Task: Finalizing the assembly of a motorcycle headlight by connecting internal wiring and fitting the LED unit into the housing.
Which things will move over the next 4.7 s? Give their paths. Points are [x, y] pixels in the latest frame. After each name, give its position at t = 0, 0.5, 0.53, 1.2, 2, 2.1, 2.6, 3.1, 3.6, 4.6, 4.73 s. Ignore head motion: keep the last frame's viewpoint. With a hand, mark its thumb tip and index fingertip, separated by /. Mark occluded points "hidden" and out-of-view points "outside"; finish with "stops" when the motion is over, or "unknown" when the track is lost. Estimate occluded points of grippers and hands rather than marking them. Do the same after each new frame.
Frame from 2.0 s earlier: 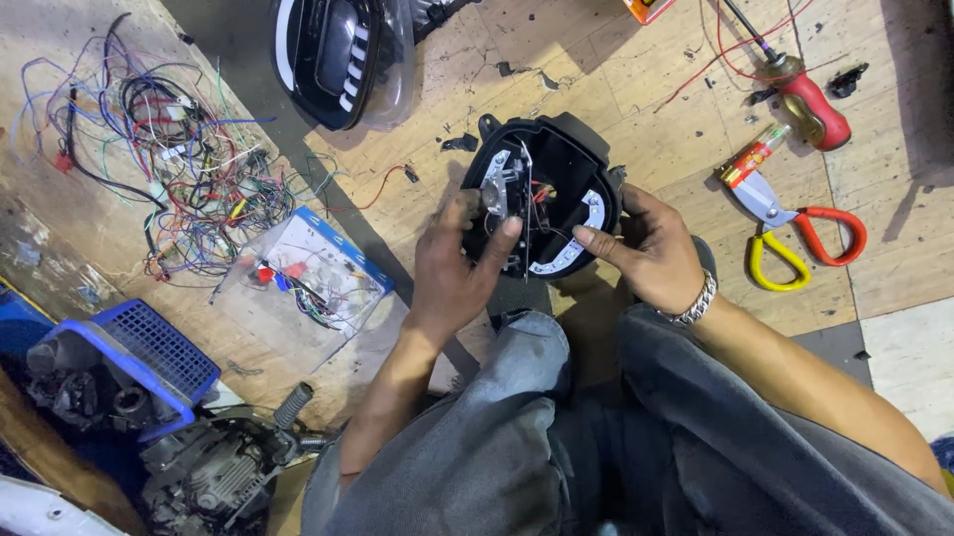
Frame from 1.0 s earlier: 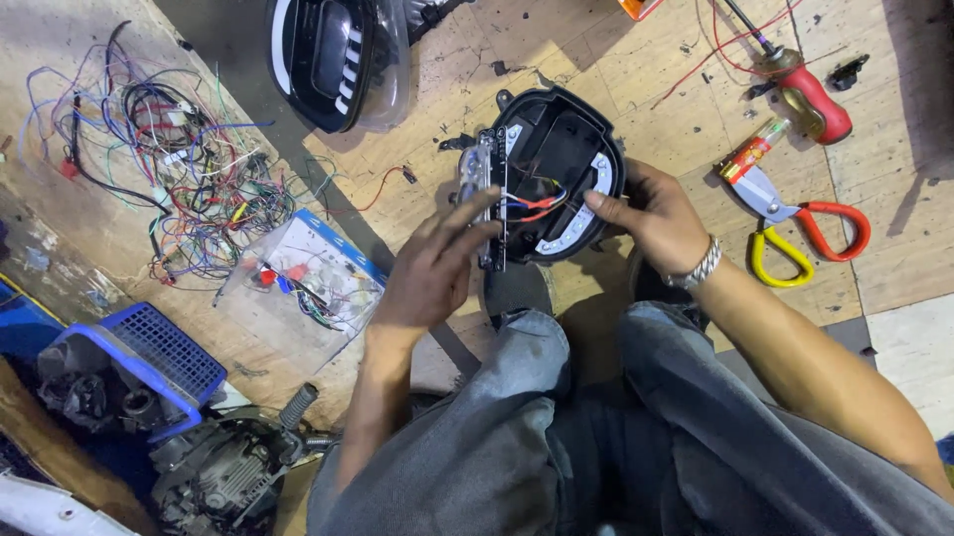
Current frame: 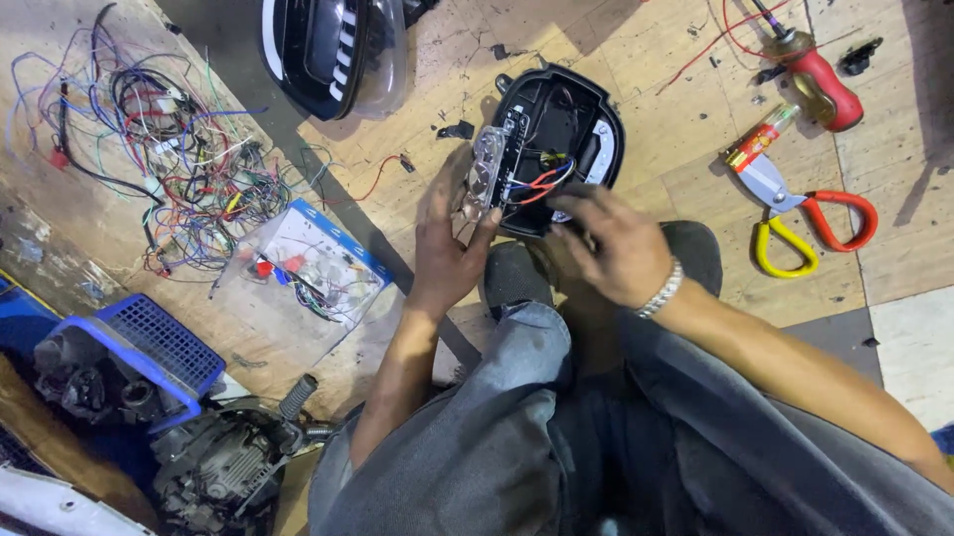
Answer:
black headlight housing: [559, 149] [563, 154] [562, 154] [578, 182] [576, 182] [574, 177] [575, 166] [573, 173] [574, 172] [570, 169] [575, 198]
three-lens LED module with wires: [490, 170] [490, 172] [492, 172] [511, 186] [599, 177] [600, 187] [590, 197] [590, 183] [581, 178] [554, 157] [556, 172]
left hand: [497, 205]/[461, 148] [502, 208]/[462, 151] [502, 209]/[462, 152] [514, 221]/[480, 169] [544, 217]/[534, 207] [529, 197]/[527, 181] [525, 163]/[535, 144] [531, 162]/[529, 135] [555, 196]/[570, 160] [544, 188]/[539, 140] [543, 211]/[539, 149]
right hand: [549, 228]/[550, 204] [548, 234]/[551, 227] [549, 234]/[552, 226] [595, 219]/[601, 201] [643, 188]/[615, 157] [648, 198]/[617, 163] [626, 212]/[609, 173] [604, 194]/[615, 160] [574, 178]/[586, 151] [654, 188]/[620, 126] [653, 216]/[636, 154]

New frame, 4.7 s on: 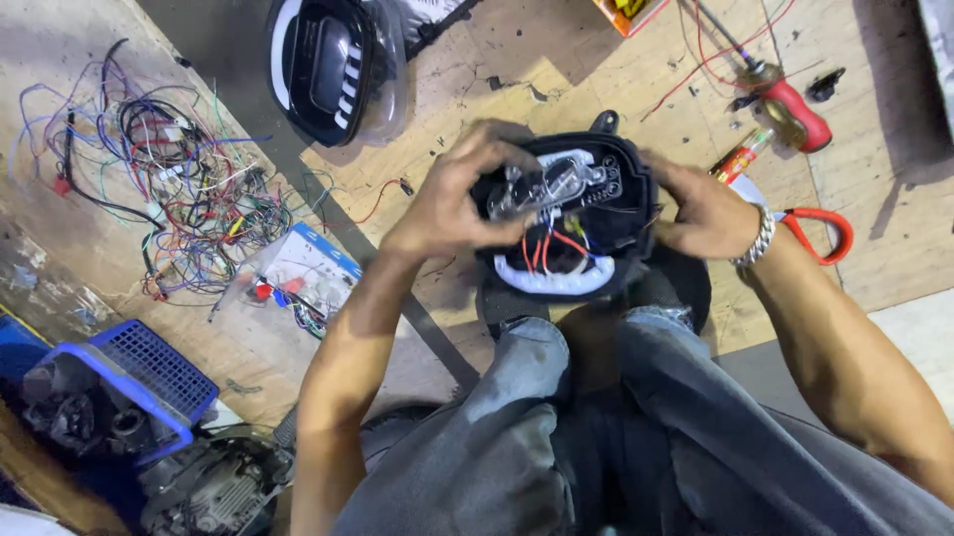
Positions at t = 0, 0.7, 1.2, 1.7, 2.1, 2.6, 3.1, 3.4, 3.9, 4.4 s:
black headlight housing: [566, 213] [598, 239] [603, 235] [567, 203] [561, 195] [557, 184] [552, 192] [548, 189] [538, 197] [537, 196]
three-lens LED module with wires: [549, 188] [560, 215] [565, 208] [535, 184] [526, 179] [524, 175] [522, 198] [523, 198] [511, 197] [515, 187]
left hand: [537, 224]/[533, 167] [545, 256]/[529, 203] [542, 249]/[533, 209] [522, 227]/[504, 191] [521, 210]/[503, 182] [523, 210]/[505, 188] [562, 143]/[579, 125] [561, 146]/[570, 133] [563, 149]/[557, 146] [531, 136]/[522, 86]
right hand: [641, 230]/[622, 172] [625, 224]/[623, 189] [641, 203]/[646, 191] [690, 196]/[693, 148] [613, 227]/[646, 137] [594, 208]/[620, 143] [605, 203]/[615, 132] [561, 171]/[576, 142] [556, 169]/[566, 159] [558, 183]/[573, 166]

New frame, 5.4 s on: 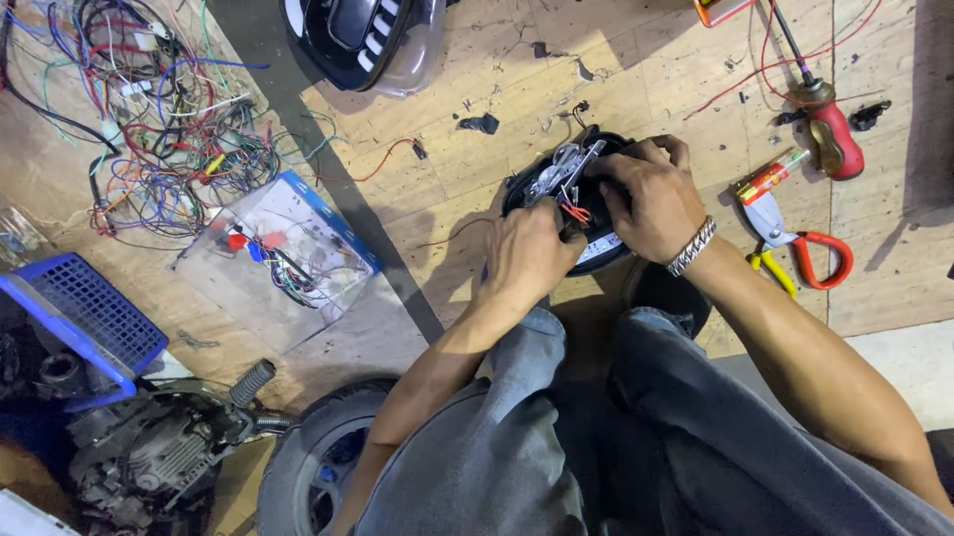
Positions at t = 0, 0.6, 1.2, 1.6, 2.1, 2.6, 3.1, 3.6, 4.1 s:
left hand: [584, 243]/[558, 237] [572, 238]/[571, 239] [568, 234]/[559, 233] [574, 230]/[578, 222] [625, 123]/[637, 108] [625, 167]/[628, 162] [628, 175]/[628, 169] stops
right hand: [602, 190]/[595, 175] [591, 206]/[603, 201] [587, 221]/[599, 209] [598, 227]/[599, 198] [620, 202]/[625, 199] [621, 195]/[624, 195] [618, 201]/[618, 200] [615, 203]/[618, 208] [620, 198]/[621, 200]

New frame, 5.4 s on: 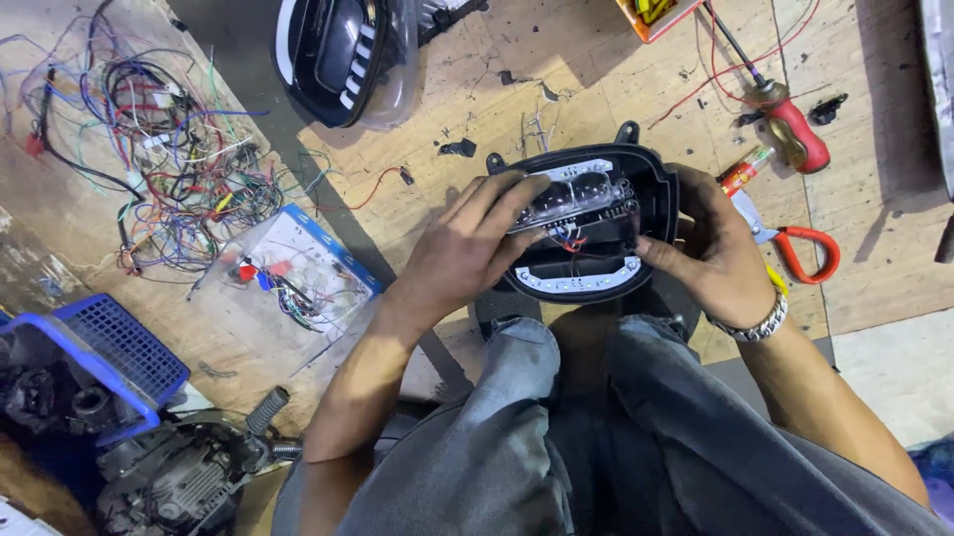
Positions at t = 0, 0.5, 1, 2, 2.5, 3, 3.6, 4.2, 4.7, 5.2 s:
three-lens LED module with wires: [566, 198] [590, 205] [591, 196] [576, 203] [574, 209] [581, 212] [543, 201] [557, 226] [561, 215] [559, 214]
left hand: [535, 229]/[544, 178] [535, 232]/[567, 181] [534, 230]/[567, 174] [547, 230]/[567, 177] [558, 237]/[546, 166] [559, 214]/[564, 183] [532, 226]/[518, 175] [537, 246]/[534, 196] [540, 233]/[543, 186] [544, 233]/[545, 185]
right hand: [643, 246]/[667, 170] [654, 252]/[691, 163] [650, 245]/[690, 165] [645, 254]/[690, 160] [633, 263]/[681, 170] [644, 269]/[692, 174] [630, 284]/[678, 174] [634, 295]/[682, 181] [635, 288]/[682, 177] [626, 286]/[670, 180]

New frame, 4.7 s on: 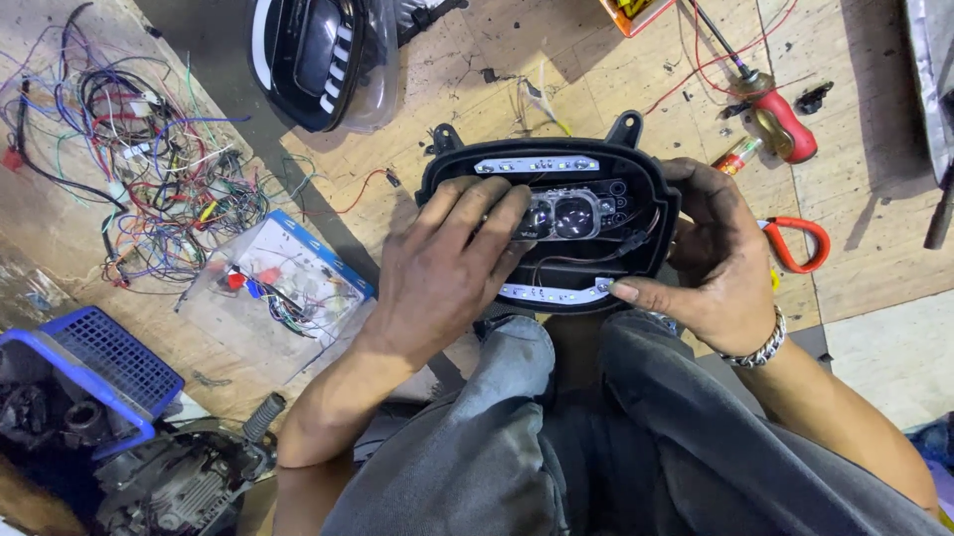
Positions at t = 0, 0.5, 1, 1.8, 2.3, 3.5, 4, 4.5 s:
black headlight housing: [549, 226] [544, 226] [547, 227] [571, 230] [585, 223] [561, 257] stops
three-lens LED module with wires: [543, 217] [541, 215] [548, 222] [554, 220] [566, 216] [549, 255] stops
left hand: [522, 235]/[522, 188] [527, 235]/[525, 188] [539, 239]/[535, 192] [514, 264]/[506, 210] [452, 244]/[433, 221] [519, 265]/[516, 235] [525, 269]/[518, 235] [529, 272]/[514, 232]
right hand: [620, 289]/[663, 174] [611, 287]/[652, 177] [616, 282]/[654, 173] [638, 277]/[677, 172] [652, 272]/[695, 168] [627, 308]/[664, 197] [626, 309]/[664, 200] [628, 301]/[664, 194]

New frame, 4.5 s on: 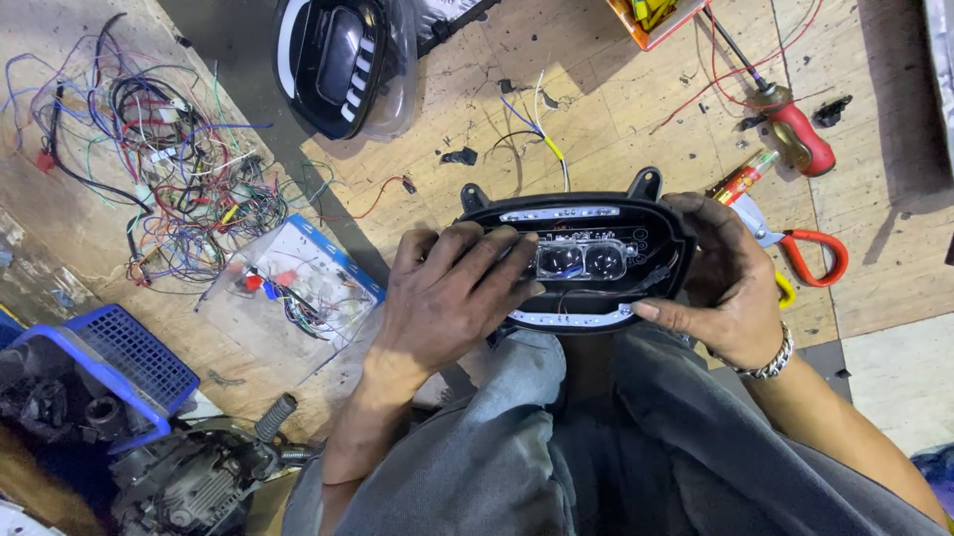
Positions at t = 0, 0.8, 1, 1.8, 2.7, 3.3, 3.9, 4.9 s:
black headlight housing: [575, 262] [592, 260] [590, 257] [591, 266] [629, 226] [692, 197] [698, 186] [688, 177]
three-lens LED module with wires: [563, 261] [569, 254] [567, 255] [575, 265] [629, 221] [683, 193] [686, 186] [673, 185]
left hand: [543, 281]/[529, 242] [534, 291]/[519, 233] [526, 295]/[521, 235] [542, 297]/[527, 244] [566, 308]/[483, 175] [681, 214]/[601, 102] [685, 207]/[580, 76] [631, 216]/[639, 136]
right hand: [641, 312]/[678, 206] [662, 299]/[701, 192] [659, 301]/[690, 194] [638, 305]/[650, 233] [682, 234]/[698, 178] [727, 208]/[743, 147] [732, 206]/[744, 149] [729, 206]/[754, 142]

